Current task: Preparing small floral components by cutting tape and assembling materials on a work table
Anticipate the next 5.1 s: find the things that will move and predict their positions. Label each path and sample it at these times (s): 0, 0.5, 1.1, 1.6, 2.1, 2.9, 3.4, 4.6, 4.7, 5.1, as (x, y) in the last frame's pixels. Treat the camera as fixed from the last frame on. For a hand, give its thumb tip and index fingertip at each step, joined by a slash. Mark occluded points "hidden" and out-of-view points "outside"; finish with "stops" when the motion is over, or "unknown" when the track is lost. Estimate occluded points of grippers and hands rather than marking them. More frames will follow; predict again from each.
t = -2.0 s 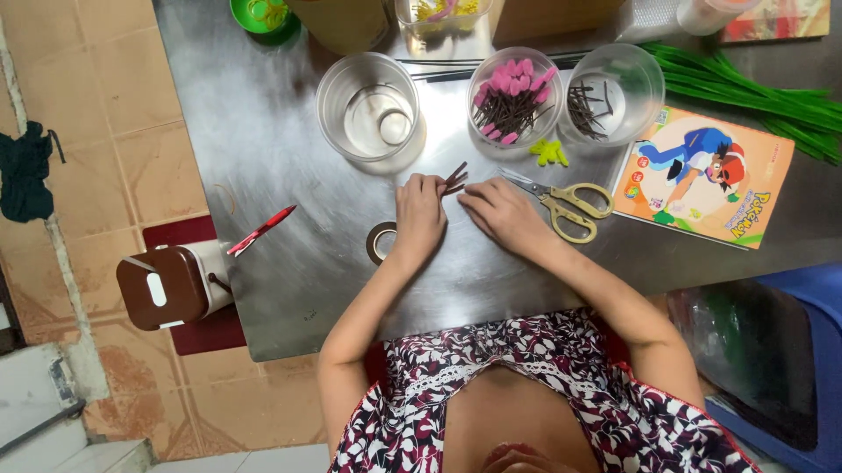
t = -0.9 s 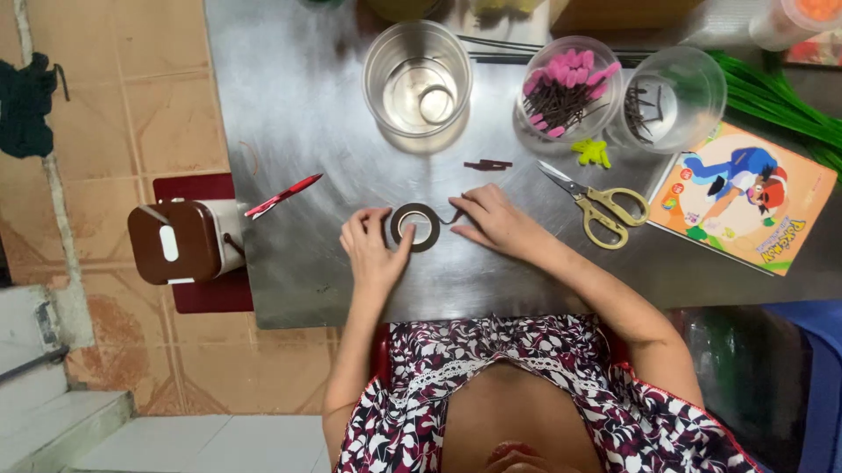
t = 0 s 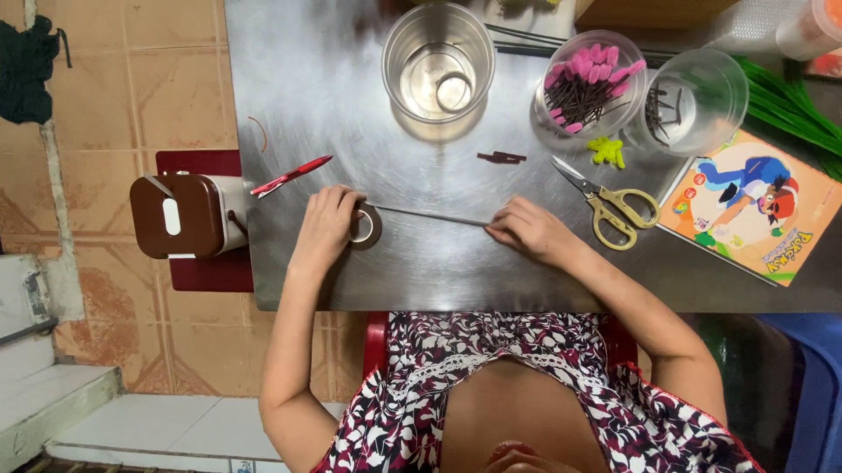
brown floral tape roll: (359, 226) (341, 222) (341, 222) (334, 218) stops
short brown stem piece: hidden hidden hidden hidden (533, 171) (484, 181) (479, 184) stops
left hand: (360, 214)/(359, 199) (346, 208)/(354, 196) (344, 215)/(356, 200) (498, 241)/(503, 209) (484, 176)/(487, 167) (480, 182)/(481, 178) (481, 186)/(478, 182) (475, 192)/(475, 196) (472, 187)/(474, 192) (479, 190)/(479, 198)
right hand: (486, 228)/(493, 225) (503, 225)/(505, 220) (520, 220)/(524, 217) (500, 228)/(504, 223) (529, 180)/(538, 152) (483, 189)/(485, 175) (477, 190)/(482, 183) (480, 192)/(479, 193) (480, 190)/(478, 190) (484, 201)/(481, 182)

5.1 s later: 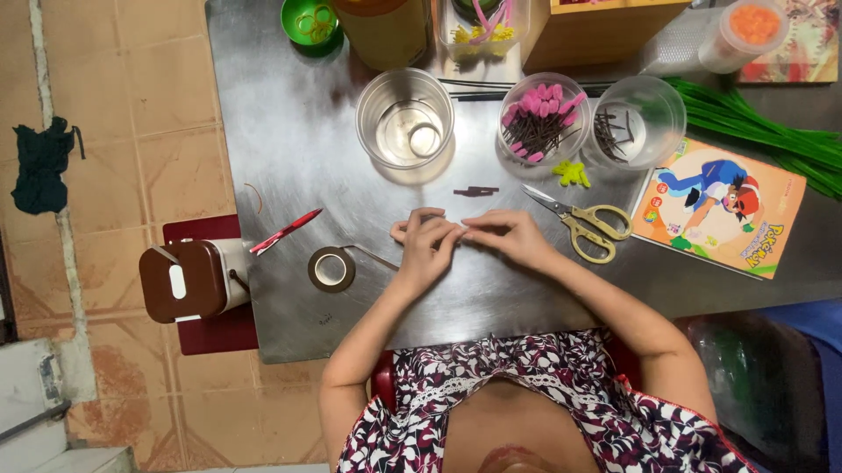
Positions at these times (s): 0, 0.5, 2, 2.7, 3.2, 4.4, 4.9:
right hand: (467, 237)/(461, 220) (467, 226)/(464, 217) (457, 235)/(460, 206) (465, 218)/(480, 222) (466, 220)/(461, 212) (470, 213)/(483, 215) (467, 216)/(466, 207)

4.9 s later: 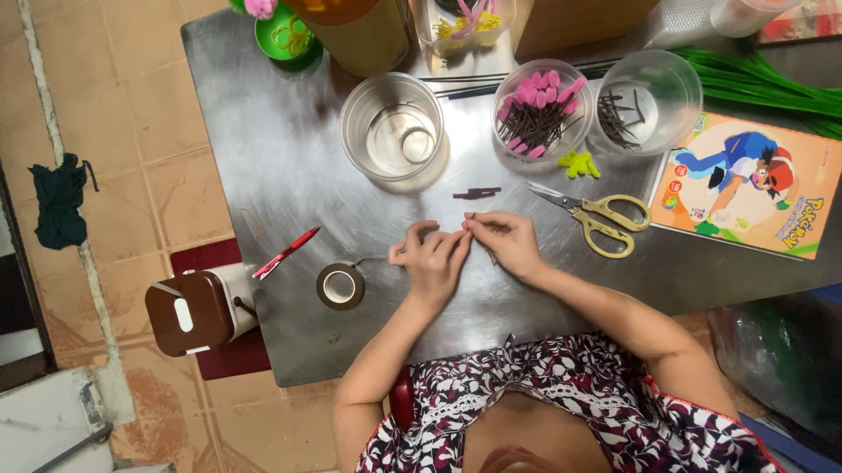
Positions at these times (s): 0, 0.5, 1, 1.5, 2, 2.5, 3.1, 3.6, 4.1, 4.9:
yellow-handled scissors: (592, 215) (592, 215) (592, 215) (592, 215) (592, 215) (583, 221) (558, 289) (515, 289) (523, 282) (560, 293)
short brown stem piece: (468, 226) (469, 223) (476, 219) (474, 227) (479, 222) (474, 221) (481, 224) (488, 231) (490, 229) hidden
left hand: (466, 234)/(464, 235) (465, 237)/(467, 233) (465, 235)/(465, 236) (470, 236)/(472, 235) (471, 238)/(469, 237) (472, 240)/(472, 240) (467, 237)/(437, 205) (473, 243)/(434, 205) (451, 228)/(454, 219) (515, 229)/(505, 225)
right hand: (470, 222)/(468, 213) (462, 234)/(460, 207) (465, 217)/(469, 217) (469, 217)/(469, 221) (524, 241)/(528, 221) (589, 245)/(602, 214) (549, 313)/(559, 305) (505, 300)/(531, 319) (516, 303)/(542, 306) (567, 319)/(583, 294)

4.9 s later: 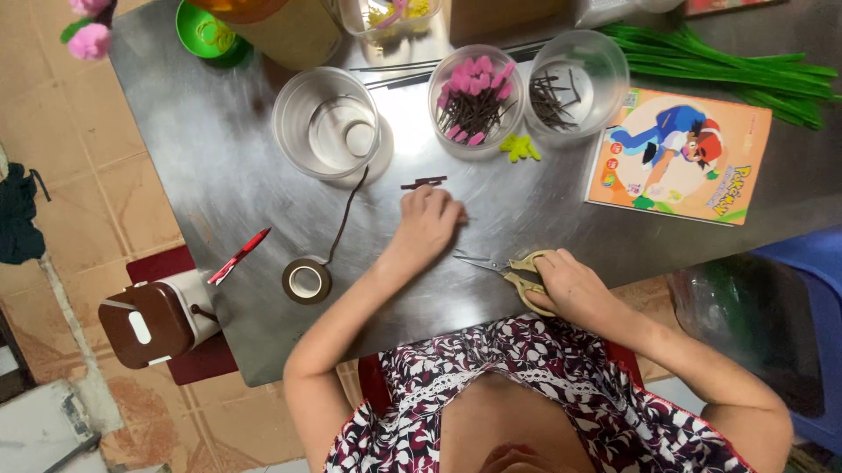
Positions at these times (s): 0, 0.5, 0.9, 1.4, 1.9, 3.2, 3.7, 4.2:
yellow-handled scissors: (517, 273) (513, 269) (516, 264) (532, 238) (528, 213) stops
short brown stem piece: hidden hidden hidden hidden (430, 178) (434, 241) (409, 196) (388, 197)
left hand: (466, 215)/(456, 212) (588, 85)/(580, 87) (558, 78)/(548, 90) (485, 134)/(496, 128) (412, 188)/(414, 187) (382, 204)/(364, 195) (380, 190)/(365, 182) (387, 203)/(377, 193)
right hand: (524, 298)/(538, 273) (521, 290)/(535, 272) (522, 287)/(531, 265) (543, 261)/(548, 228) (538, 232)/(546, 203) (433, 253)/(430, 241) (411, 203)/(408, 192) (394, 206)/(395, 186)

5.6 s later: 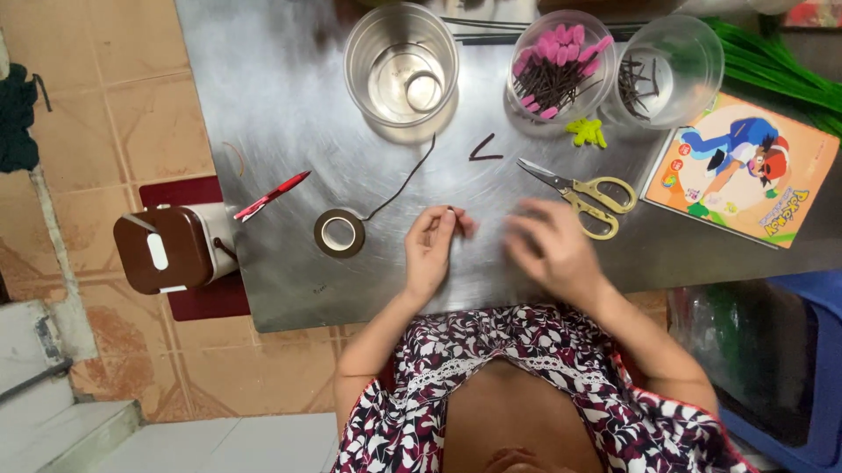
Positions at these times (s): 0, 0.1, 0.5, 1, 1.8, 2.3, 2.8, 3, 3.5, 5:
yellow-handled scissors: (581, 196) (581, 196) (578, 192) (563, 287) (547, 285) (602, 250) (625, 228) stops
short brown stem piece: (451, 210) (454, 217) (469, 229) (507, 242) (515, 252) (466, 216) (478, 228) (489, 233) (477, 215) (451, 174)
left hand: (448, 212)/(462, 210) (449, 222)/(458, 218) (467, 234)/(466, 228) (505, 245)/(504, 243) (511, 250)/(512, 252) (458, 218)/(467, 210) (471, 228)/(475, 224) (487, 235)/(490, 227) (471, 213)/(475, 204) (449, 177)/(447, 173)
right hand: (509, 237)/(510, 218) (565, 214)/(568, 192) (578, 217)/(600, 191) (542, 321)/(558, 296) (532, 305)/(554, 321) (599, 280)/(632, 248) (627, 256)/(649, 227) (611, 245)/(619, 223) (480, 228)/(477, 203) (452, 185)/(450, 168)

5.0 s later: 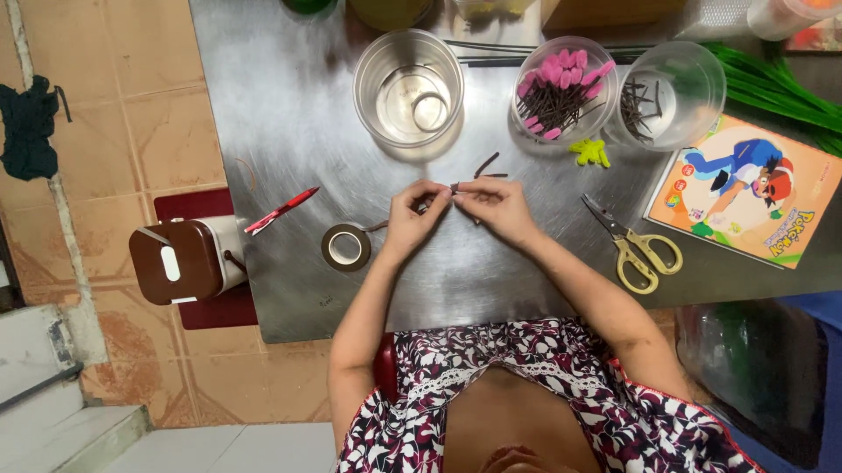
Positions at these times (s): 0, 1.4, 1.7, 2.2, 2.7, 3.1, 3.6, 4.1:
short brown stem piece: (455, 189) (454, 196) (449, 200) (452, 197) (452, 211) (449, 205) stops
left hand: (452, 192)/(451, 188) (451, 196)/(450, 196) (447, 199)/(447, 200) (447, 200)/(449, 197) (444, 206)/(440, 202) (449, 202)/(450, 205) (443, 204)/(436, 199) (450, 208)/(445, 198)
right hand: (456, 200)/(454, 183) (454, 202)/(456, 193) (445, 202)/(453, 202) (454, 206)/(451, 193) (453, 220)/(462, 224) (450, 211)/(452, 203) (455, 209)/(452, 199) (458, 206)/(458, 197)

